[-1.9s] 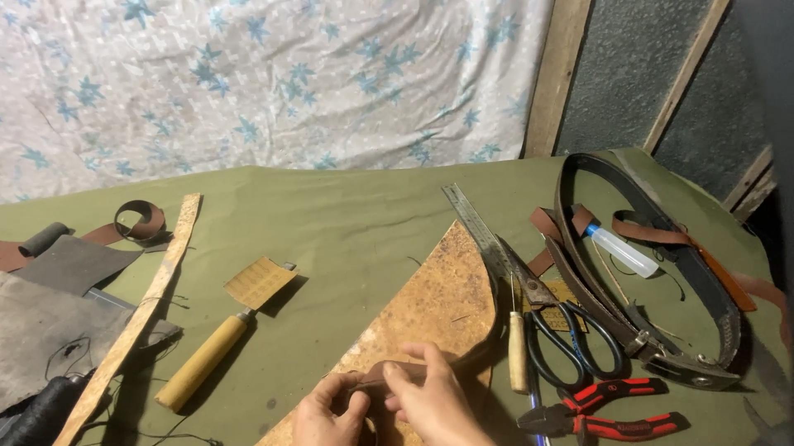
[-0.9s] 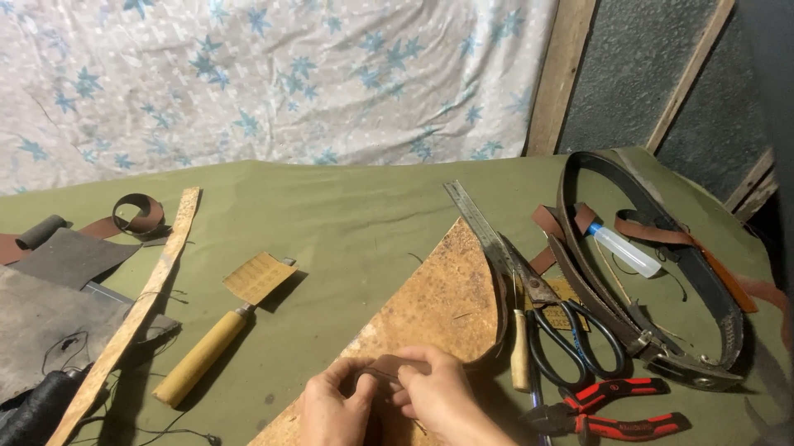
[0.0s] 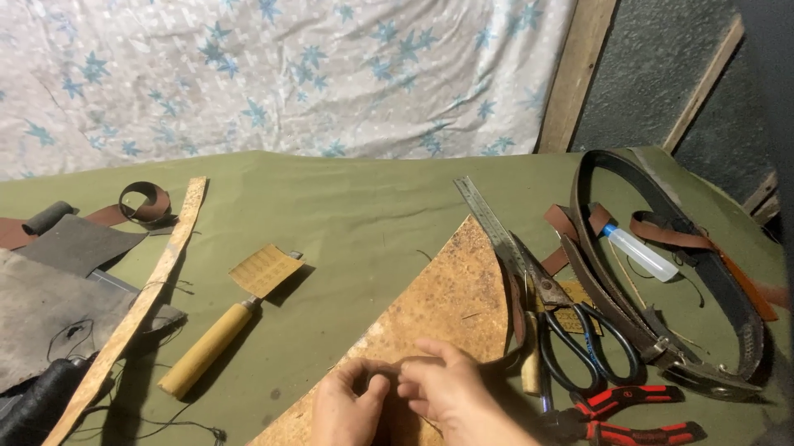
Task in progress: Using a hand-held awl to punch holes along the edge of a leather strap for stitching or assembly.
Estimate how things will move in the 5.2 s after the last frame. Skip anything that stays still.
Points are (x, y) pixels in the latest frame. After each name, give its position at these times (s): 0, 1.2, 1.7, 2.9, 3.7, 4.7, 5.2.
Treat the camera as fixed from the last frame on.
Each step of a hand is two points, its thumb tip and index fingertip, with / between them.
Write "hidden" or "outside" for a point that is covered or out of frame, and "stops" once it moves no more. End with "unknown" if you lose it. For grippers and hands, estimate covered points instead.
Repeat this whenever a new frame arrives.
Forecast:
brown leather strap with dark underside: (399, 369) (414, 364) (407, 343) (417, 329) (441, 344) (421, 341) (418, 342)
left hand: (376, 389)/(397, 377) (388, 368)/(404, 383) (379, 355)/(378, 367) (391, 377)/(376, 398) (360, 410)/(347, 429) (404, 375)/(394, 350) (418, 369)/(399, 360)
right hand: (405, 371)/(414, 340) (417, 372)/(417, 313) (434, 356)/(466, 314) (426, 321)/(422, 336) (443, 365)/(445, 382) (410, 384)/(417, 397) (407, 391)/(398, 382)

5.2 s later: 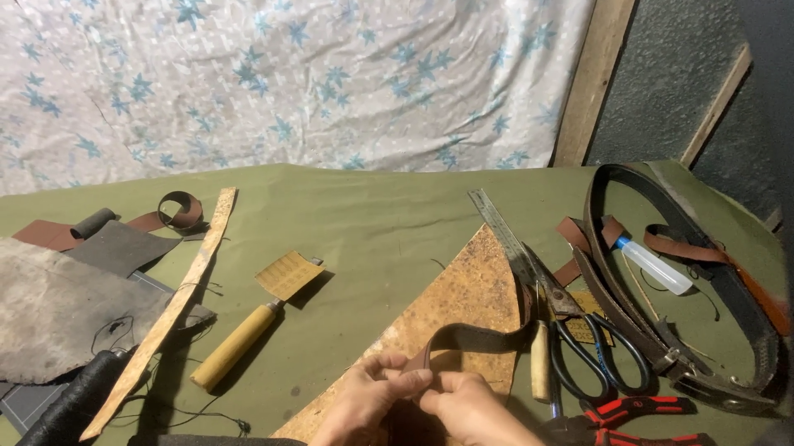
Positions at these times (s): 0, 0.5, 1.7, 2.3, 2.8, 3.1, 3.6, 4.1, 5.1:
brown leather strap with dark underside: (429, 348) (435, 347) (399, 342) (400, 342) (403, 336) (404, 338) (408, 349) (409, 348) (393, 338)
left hand: (429, 374)/(411, 365) (429, 361)/(422, 378) (412, 365)/(391, 367) (414, 370)/(393, 368) (407, 357)/(384, 377) (408, 349)/(389, 368) (397, 351)/(399, 366) (402, 360)/(412, 366) (393, 351)/(401, 360)
right hand: (419, 394)/(410, 386) (414, 390)/(402, 386) (405, 380)/(407, 391) (412, 391)/(418, 381) (414, 393)/(419, 403) (412, 367)/(410, 386) (417, 401)/(429, 412) (422, 409)/(426, 416) (427, 375)/(416, 389)

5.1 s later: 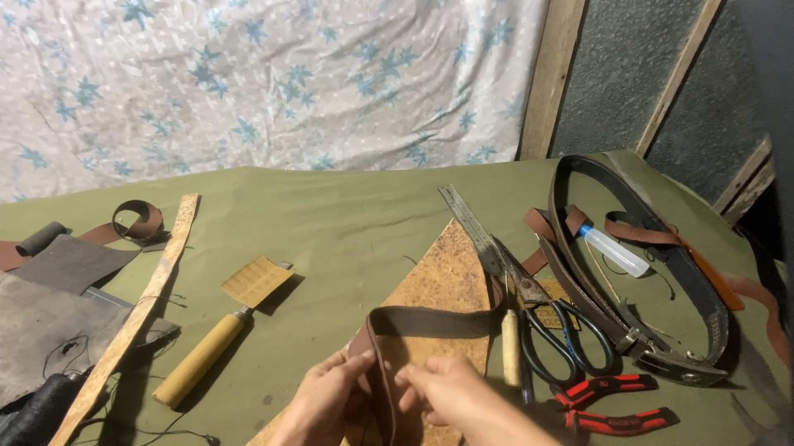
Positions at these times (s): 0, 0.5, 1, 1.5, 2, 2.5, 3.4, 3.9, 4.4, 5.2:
brown leather strap with dark underside: (368, 339) (375, 321) (405, 299) (396, 323) (397, 321) (396, 323) (398, 338) (401, 327) (399, 329) (424, 353)
left hand: (369, 353)/(377, 361) (377, 340)/(378, 344) (403, 318)/(404, 326) (393, 347)/(396, 356) (395, 353)/(397, 349) (392, 349)/(394, 350) (397, 384)/(393, 354) (403, 363)/(400, 338) (398, 370)/(403, 340) (423, 418)/(406, 365)
right hand: (403, 374)/(392, 389) (427, 344)/(397, 265) (436, 284)/(423, 284) (467, 394)/(410, 301) (463, 389)/(402, 327) (450, 392)/(405, 332) (483, 399)/(410, 321) (471, 400)/(407, 323) (473, 397)/(403, 323) (469, 368)/(426, 313)

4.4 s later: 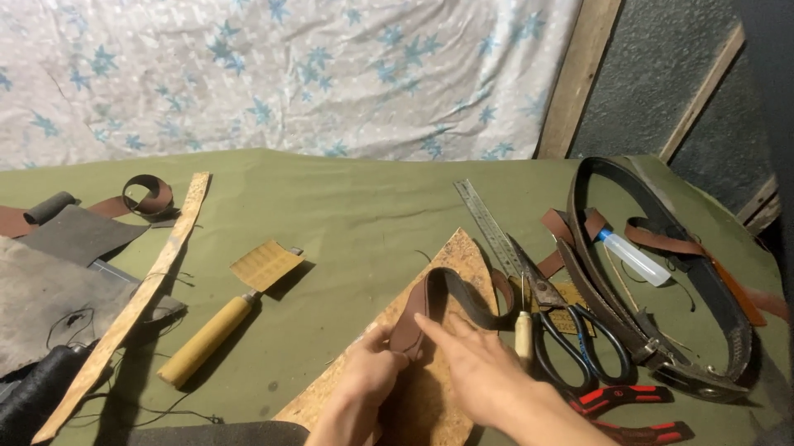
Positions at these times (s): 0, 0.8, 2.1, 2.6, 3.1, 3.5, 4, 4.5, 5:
brown leather strap with dark underside: (412, 320) (437, 345) (404, 352) (398, 376) (425, 363) (424, 365) (435, 352) (433, 359) (426, 365)
left hand: (409, 361)/(413, 332) (434, 411)/(417, 357) (321, 373)/(245, 382) (346, 346)/(334, 352) (413, 366)/(412, 355) (407, 363)/(411, 360) (394, 361)/(410, 353) (416, 360)/(418, 364) (403, 339)/(418, 357)
right hand: (490, 394)/(418, 314) (484, 364)/(440, 305) (469, 327)/(521, 307) (455, 344)/(453, 340) (428, 381)/(441, 384) (448, 362)/(438, 365) (430, 430)/(423, 429) (463, 349)/(434, 330) (438, 377)/(436, 355)

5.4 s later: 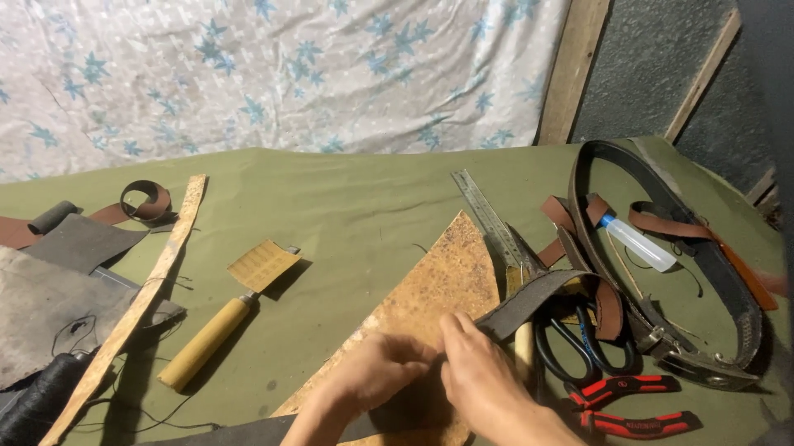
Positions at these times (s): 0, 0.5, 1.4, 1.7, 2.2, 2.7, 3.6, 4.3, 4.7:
brown leather strap with dark underside: (428, 372) (418, 390) (415, 379) (413, 382) (417, 379) (425, 354) (450, 348) (446, 344) (442, 343)
left hand: (419, 370)/(434, 367) (419, 360)/(422, 334) (332, 350)/(338, 353) (327, 357)/(326, 358) (431, 334)/(408, 351) (407, 357)/(408, 361) (418, 352)/(419, 356) (416, 350)/(417, 356) (411, 354)/(415, 358)
right hand: (451, 364)/(442, 356) (458, 366)/(440, 360) (450, 372)/(435, 350) (454, 374)/(433, 352) (453, 368)/(435, 349) (436, 353)/(434, 345) (506, 259)/(490, 260) (526, 322)/(525, 342) (500, 330)/(500, 349)

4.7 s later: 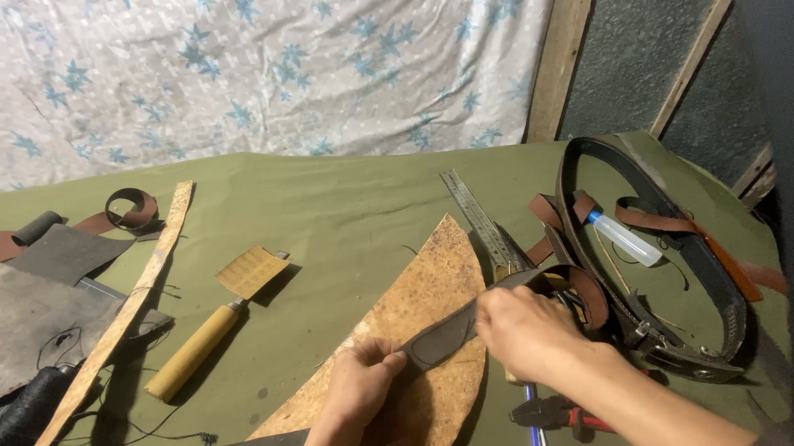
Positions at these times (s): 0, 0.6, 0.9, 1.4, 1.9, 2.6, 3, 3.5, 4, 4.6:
wooden-handled awl: (510, 374) (510, 374) (510, 374) (517, 341) (572, 297) (506, 349) (451, 371) (447, 363) (442, 364) (436, 366)
right hand: (488, 329)/(488, 349) (536, 340)/(543, 347) (487, 330)/(515, 329) (504, 334)/(524, 357) (560, 291)/(581, 320) (481, 338)/(499, 360) (454, 359)/(442, 373) (457, 353)/(454, 370) (448, 353)/(455, 373) (438, 357)/(447, 379)

